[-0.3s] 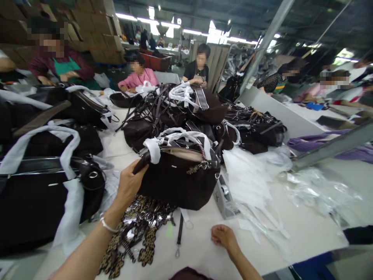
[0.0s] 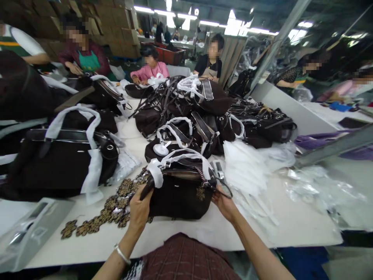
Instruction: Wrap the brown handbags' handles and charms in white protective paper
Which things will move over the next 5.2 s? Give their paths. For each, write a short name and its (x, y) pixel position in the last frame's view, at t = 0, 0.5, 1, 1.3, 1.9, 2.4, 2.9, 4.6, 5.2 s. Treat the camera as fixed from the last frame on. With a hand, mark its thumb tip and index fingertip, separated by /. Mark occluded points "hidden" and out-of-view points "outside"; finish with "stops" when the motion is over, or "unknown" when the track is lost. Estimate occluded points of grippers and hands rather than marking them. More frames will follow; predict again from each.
brown handbag with wrapped handles and flower charm: (180, 191) (182, 197) (187, 208) (185, 209) (187, 209) (188, 208) (188, 212) (186, 228) (181, 231)
left hand: (152, 187)/(151, 184) (160, 215)/(158, 205) (160, 218)/(157, 210) (156, 213)/(152, 206) (194, 193)/(196, 194) (203, 200)/(199, 202) (206, 209)/(202, 211) (162, 184)/(155, 184) (172, 227)/(175, 218)
right hand: (217, 185)/(209, 186) (208, 207)/(207, 209) (192, 170)/(187, 167) (202, 198)/(193, 201) (209, 221)/(202, 227) (212, 225)/(204, 229) (215, 219)/(209, 214) (214, 246)/(210, 239) (205, 233)/(205, 227)

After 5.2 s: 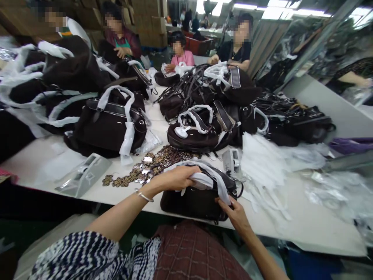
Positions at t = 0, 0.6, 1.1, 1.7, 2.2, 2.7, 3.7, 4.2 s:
brown handbag with wrapped handles and flower charm: (197, 194) (200, 193) (202, 182) (194, 183) (194, 171) stops
left hand: (193, 185)/(196, 179) (203, 175)/(206, 172) unknown
right hand: (218, 201)/(217, 199) (219, 210)/(216, 207) (219, 212)/(218, 210) (228, 207)/(225, 204) (222, 193)/(220, 189) (226, 193)/(222, 188) (280, 172)/(274, 171) (282, 158)/(276, 150)

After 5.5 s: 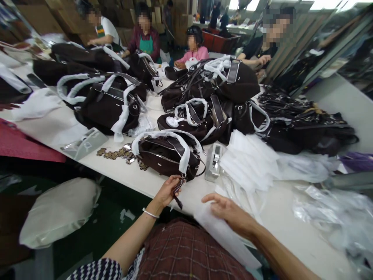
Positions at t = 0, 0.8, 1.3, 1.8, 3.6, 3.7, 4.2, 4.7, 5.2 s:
sheet of white protective paper: (224, 233) (194, 226) (172, 200) (169, 180) (161, 198) (165, 201) (167, 203) (168, 206) (167, 202)
left hand: (180, 179)/(180, 178) (176, 181)/(180, 183) (175, 187)/(174, 184) (165, 181)/(164, 176) (170, 180)/(174, 179) (172, 181)/(175, 180) (176, 180)/(181, 180) (177, 184)/(182, 182) (176, 184)/(179, 180)
right hand: (214, 212)/(203, 206) (198, 215)/(200, 207) (179, 181)/(177, 181) (176, 180)/(178, 179) (177, 175)/(181, 175) (177, 175)/(181, 176) (176, 179)/(180, 178) unknown

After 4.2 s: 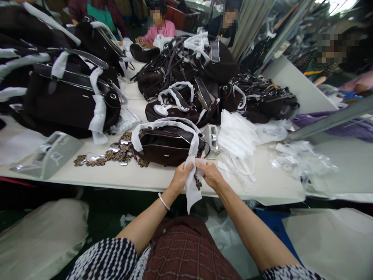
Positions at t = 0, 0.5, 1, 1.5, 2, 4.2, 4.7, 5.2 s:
sheet of white protective paper: (191, 187) (192, 189) (191, 186) (183, 190) (186, 188) (185, 183) (182, 189) (184, 187)
left hand: (194, 163)/(194, 164) (197, 167)/(196, 165) (196, 167)/(194, 164) (193, 168)/(193, 162) (191, 170)/(191, 165) (193, 162)/(193, 165) stops

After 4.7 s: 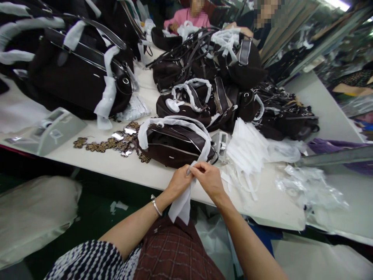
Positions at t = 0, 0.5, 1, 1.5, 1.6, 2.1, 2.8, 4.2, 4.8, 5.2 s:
sheet of white protective paper: (183, 198) (184, 197) (186, 197) (187, 195) (186, 193) (187, 193) (184, 192) (187, 187) (187, 180) (185, 181)
left hand: (196, 171)/(195, 174) (197, 172)/(195, 174) (198, 173)/(195, 174) (195, 177)/(186, 157) (195, 178)/(189, 158) (193, 178)/(195, 175) (183, 190)/(185, 189) (182, 192)/(185, 184) (183, 192)/(180, 193) (181, 192)/(179, 195)
right hand: (192, 168)/(192, 171) (194, 168)/(203, 164) (198, 172)/(197, 170) (197, 168)/(197, 168) (197, 168)/(197, 168) (195, 168)/(196, 167) (195, 187)/(190, 188) (186, 182)/(187, 184) (184, 178)/(187, 179) (191, 171)/(184, 171)

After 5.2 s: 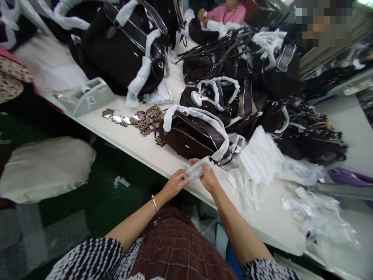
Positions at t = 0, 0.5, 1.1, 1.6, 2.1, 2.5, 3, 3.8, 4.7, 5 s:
sheet of white protective paper: (196, 170) (193, 174) (200, 171) (198, 174) (198, 174) (198, 173) (199, 176) stops
left hand: (190, 180)/(187, 182) (190, 181)/(185, 175) (196, 183)/(194, 178) (197, 185)/(193, 180) (192, 181)/(191, 176) (191, 183)/(193, 182) (195, 183)/(189, 179) (197, 183)/(193, 183) (197, 184)/(194, 181) (197, 185)/(195, 184)
right hand: (206, 162)/(197, 161) (201, 159)/(196, 162) (212, 178)/(209, 173) (199, 179)/(199, 180) (196, 180)/(197, 179) (195, 177)/(197, 176) (203, 171)/(199, 165) (238, 158)/(238, 162) (226, 176)/(228, 179) (199, 190)/(199, 180)

